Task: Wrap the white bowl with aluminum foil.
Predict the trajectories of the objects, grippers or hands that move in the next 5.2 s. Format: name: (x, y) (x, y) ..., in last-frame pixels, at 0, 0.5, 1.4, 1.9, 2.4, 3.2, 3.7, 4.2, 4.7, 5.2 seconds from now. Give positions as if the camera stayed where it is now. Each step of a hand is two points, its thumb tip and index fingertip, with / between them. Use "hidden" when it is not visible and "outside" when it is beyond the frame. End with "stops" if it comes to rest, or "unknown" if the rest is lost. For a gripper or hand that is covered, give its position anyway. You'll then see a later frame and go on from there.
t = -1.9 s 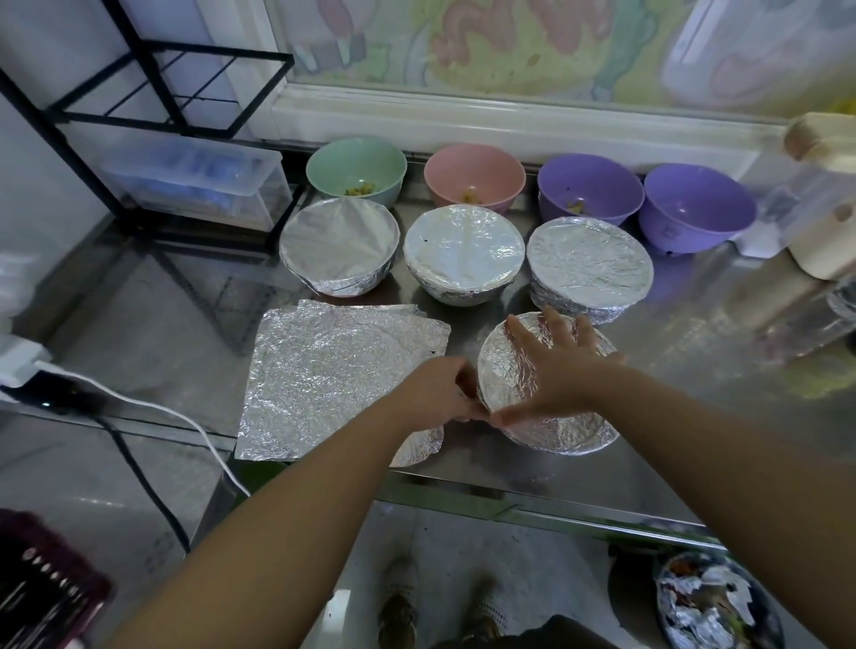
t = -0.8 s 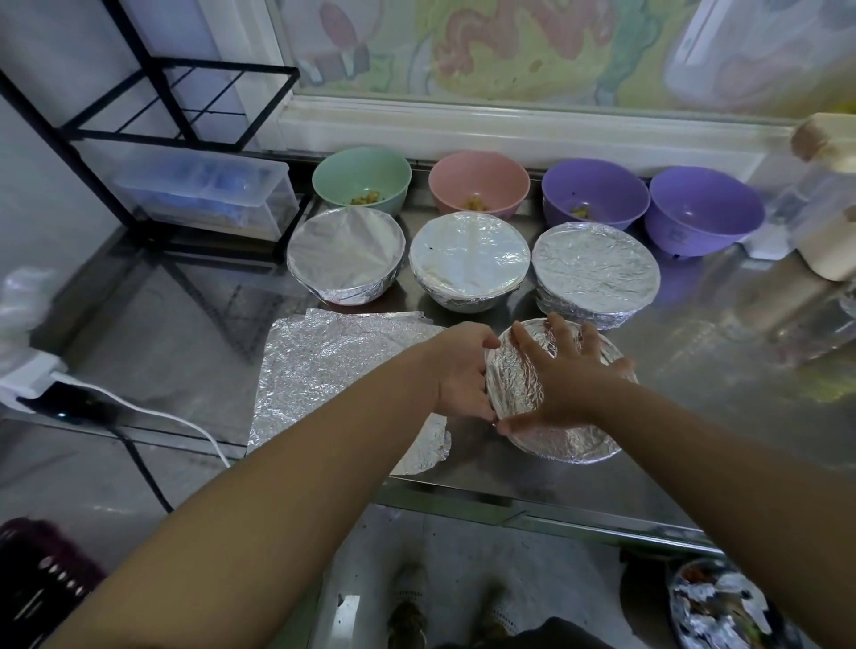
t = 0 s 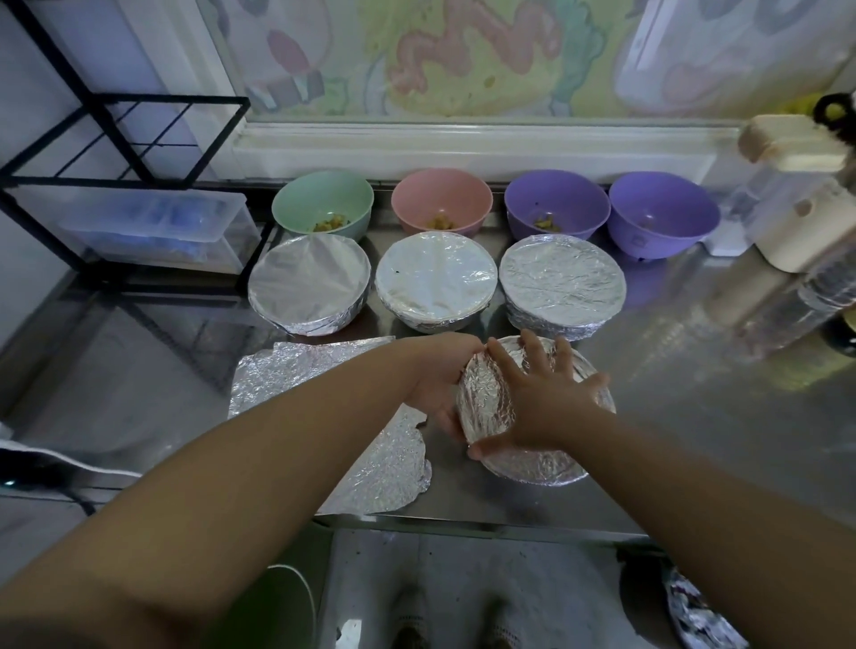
foil-covered white bowl: (535, 409) (537, 404) (537, 406) (537, 401) (526, 395) (525, 398) (537, 405) (620, 408) (664, 321) (661, 305)
left hand: (499, 367)/(510, 405) (462, 362)/(480, 379) (502, 315)/(516, 371) (472, 309)/(503, 348) (467, 433)/(468, 416) (471, 419)/(466, 388) (484, 436)/(484, 415) (578, 428)/(581, 404) (646, 342)/(639, 328) (644, 343)/(639, 353)
right hand: (466, 460)/(491, 340) (469, 452)/(499, 333) (469, 452)/(497, 332) (461, 438)/(501, 329) (450, 436)/(501, 332) (577, 435)/(563, 442) (582, 429)/(571, 430) (683, 433)/(668, 432) (737, 335)/(724, 329) (706, 339)/(701, 326)

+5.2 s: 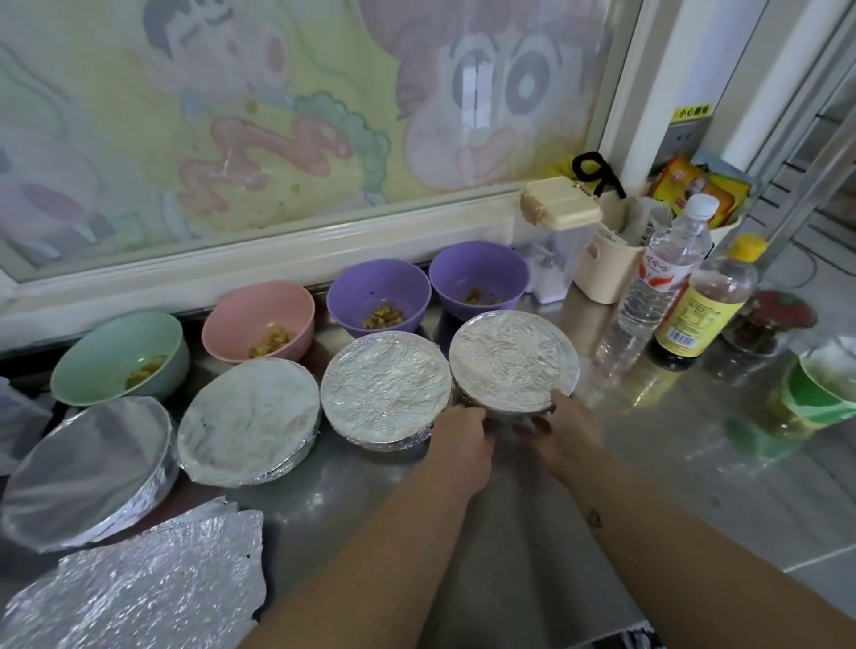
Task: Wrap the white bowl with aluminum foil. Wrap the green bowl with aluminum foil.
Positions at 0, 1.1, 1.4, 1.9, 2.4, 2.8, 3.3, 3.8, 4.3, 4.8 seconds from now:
foil-covered white bowl: (514, 363) (528, 345) stops
green bowl: (120, 360) (120, 360) (120, 360) (134, 355) (84, 330) (199, 525) (371, 580) (381, 562) stops
aluminum foil sheet: (147, 589) (147, 589) (147, 589) (147, 589) (147, 589) (147, 589) (147, 589) (147, 589) (163, 647) (125, 643)
left hand: (487, 426)/(488, 435) (176, 457)/(197, 432) (140, 469)/(140, 433) (115, 488)/(114, 450) outside/(1, 429) (135, 536)/(161, 522) (310, 588)/(320, 561) outside/(153, 617) outside/(137, 648) outside
right hand: (547, 399)/(542, 384) (278, 356)/(283, 354) (203, 372)/(201, 361) (192, 365)/(196, 369) (178, 362)/(182, 354) (341, 440)/(301, 464) (437, 512)/(421, 490) (195, 593)/(200, 553) (211, 590)/(214, 561) (155, 573)/(137, 556)

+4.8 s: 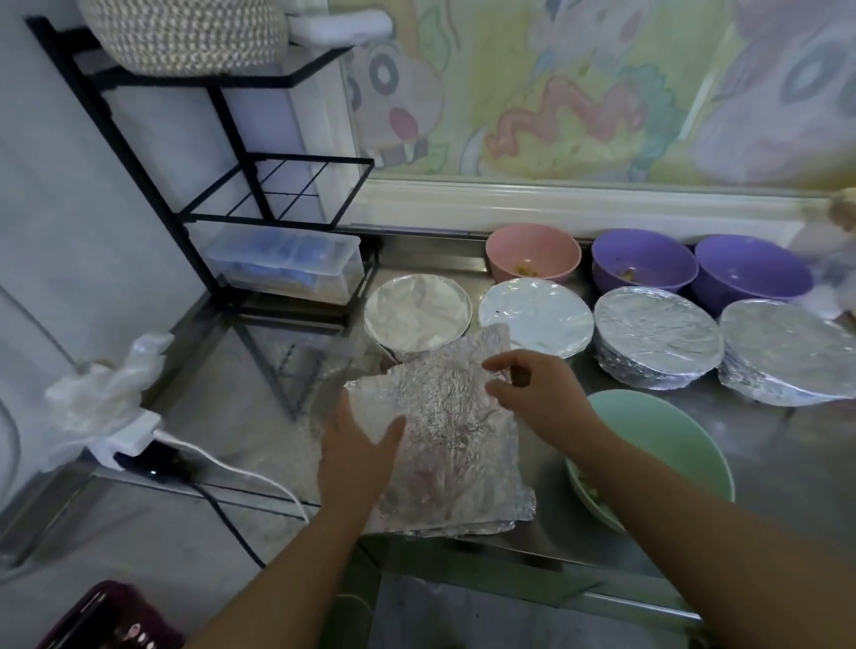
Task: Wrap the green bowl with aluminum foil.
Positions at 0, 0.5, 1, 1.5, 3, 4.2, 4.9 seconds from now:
aluminum foil sheet: (439, 431) (616, 426) (648, 467) (629, 465) (639, 495) (625, 477) (624, 481)
left hand: (405, 417)/(347, 390) (525, 391)/(485, 376) (567, 426)/(549, 389) (650, 490)/(618, 423) (664, 561)/(617, 428) (680, 551)/(621, 424) (648, 467)/(587, 397)
right hand: (488, 388)/(482, 371) (692, 386)/(687, 365) (726, 445)/(717, 430) (634, 458)/(631, 423) (583, 391)/(610, 425) (651, 428)/(662, 399) (650, 576)/(613, 412)

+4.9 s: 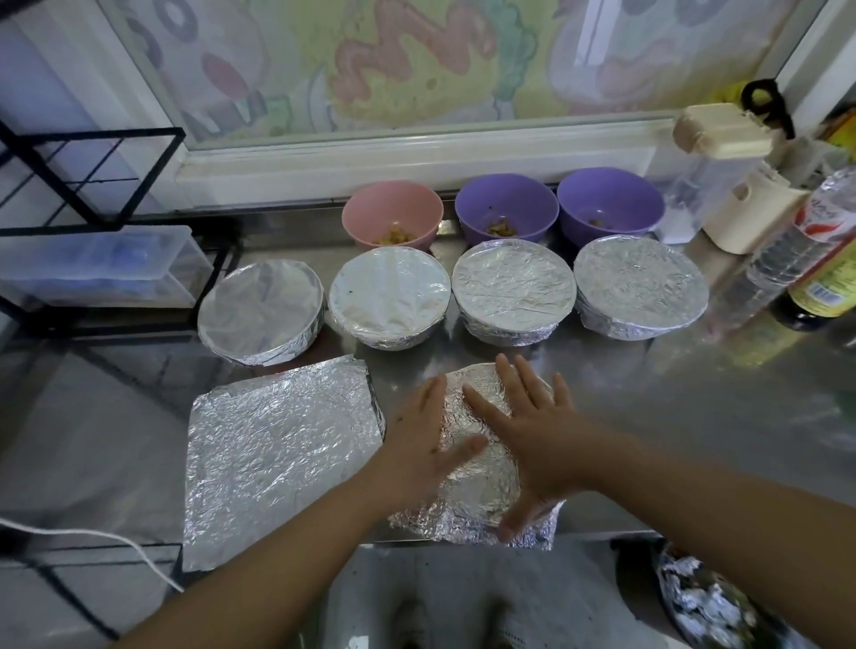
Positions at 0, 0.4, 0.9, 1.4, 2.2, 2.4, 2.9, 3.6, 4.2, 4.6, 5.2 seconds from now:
green bowl: (488, 446) (493, 441) (495, 422) (493, 418) (489, 417) (490, 413) (495, 414) (503, 422) (503, 423) (517, 429) (520, 435)
aluminum foil sheet: (481, 452) (489, 448) (491, 423) (491, 414) (488, 413) (490, 409) (491, 406) (502, 414) (504, 415) (517, 420) (521, 427)
left hand: (491, 441)/(446, 372) (434, 386)/(453, 388) (481, 431)/(448, 376) (483, 499)/(458, 381) (474, 493)/(446, 373) (473, 484)/(450, 366) (472, 511)/(452, 474) (470, 479)/(459, 477) (458, 468)/(442, 460) (451, 445)/(436, 437) (454, 450)/(476, 448)
right hand: (501, 546)/(467, 384) (498, 544)/(468, 385) (458, 491)/(483, 356) (473, 507)/(474, 380) (502, 499)/(527, 363) (495, 495)/(529, 366) (460, 456)/(462, 334) (452, 458)/(463, 344) (451, 460)/(464, 345) (449, 442)/(496, 343) (479, 486)/(473, 358)

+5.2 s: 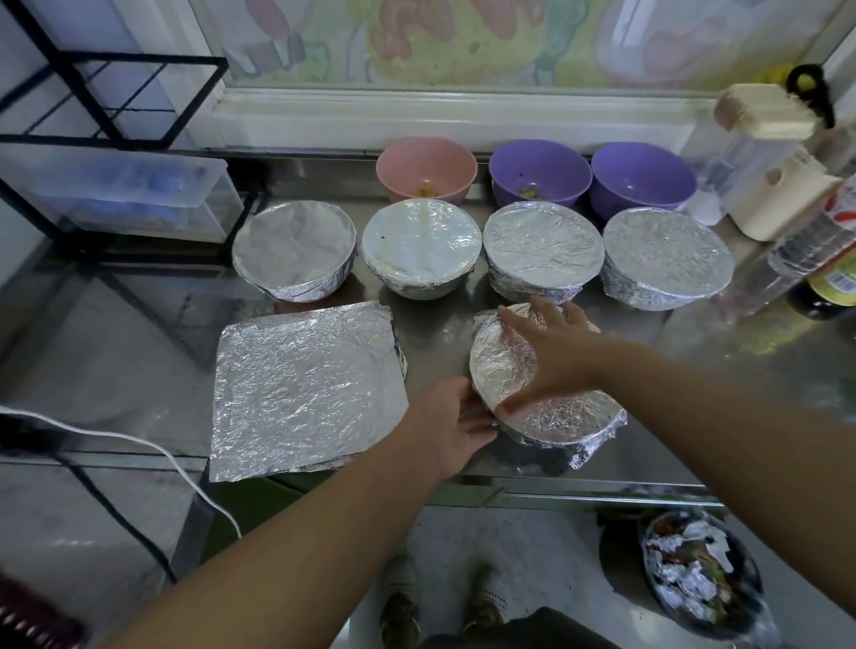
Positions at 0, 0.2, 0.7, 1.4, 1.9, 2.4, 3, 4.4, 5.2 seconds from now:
green bowl: (546, 376) (545, 377) (538, 379) (530, 374) stops
aluminum foil sheet: (543, 375) (542, 375) (538, 378) (530, 372) (526, 373) stops
left hand: (476, 391)/(496, 392) (480, 344)/(523, 363) (447, 319)/(494, 347) (441, 298)/(470, 329) (466, 395)/(463, 370) (457, 389)/(456, 383) (448, 402)/(469, 393) (466, 428)/(454, 391) (462, 395)/(455, 381)
right hand: (500, 423)/(499, 311) (494, 423)/(498, 309) (474, 409)/(508, 307) (470, 376)/(522, 292) (473, 417)/(477, 307) (471, 417)/(477, 307) (469, 414)/(477, 306) (465, 412)/(469, 308) (463, 415)/(470, 309)

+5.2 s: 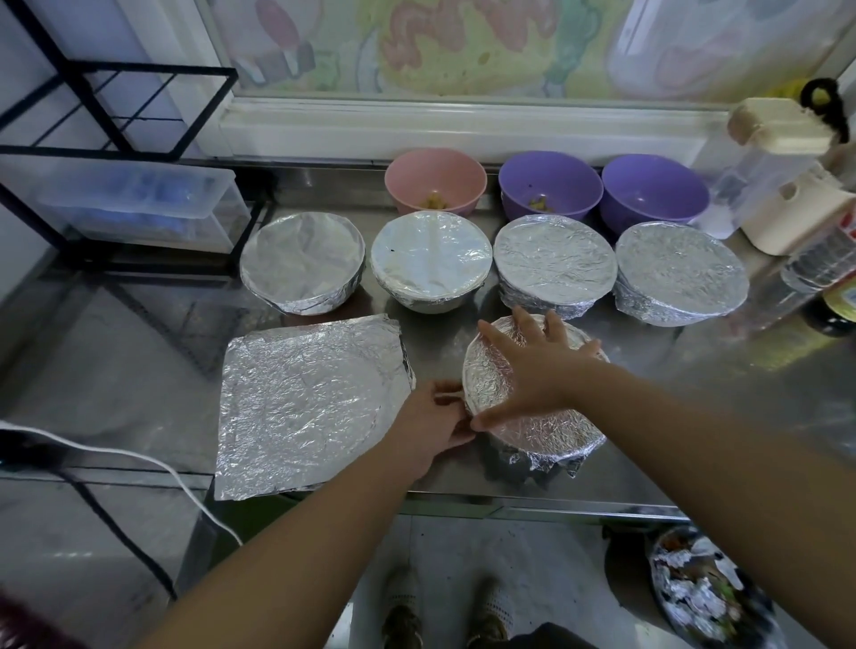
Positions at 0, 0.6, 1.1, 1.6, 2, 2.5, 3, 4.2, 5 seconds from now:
left hand: (472, 412)/(465, 397) (471, 344)/(493, 375) (491, 339)/(523, 368) (495, 329)/(524, 360) (496, 312)/(519, 354) (478, 290)/(492, 316) (470, 443)/(475, 425) (475, 419)/(469, 406) (472, 409)/(467, 389)
right hand: (474, 434)/(480, 324) (473, 433)/(478, 322) (471, 431)/(476, 323) (470, 429)/(479, 319) (467, 431)/(480, 322) (457, 388)/(515, 309) (481, 437)/(479, 325) (479, 436)/(478, 325) (474, 423)/(493, 317)

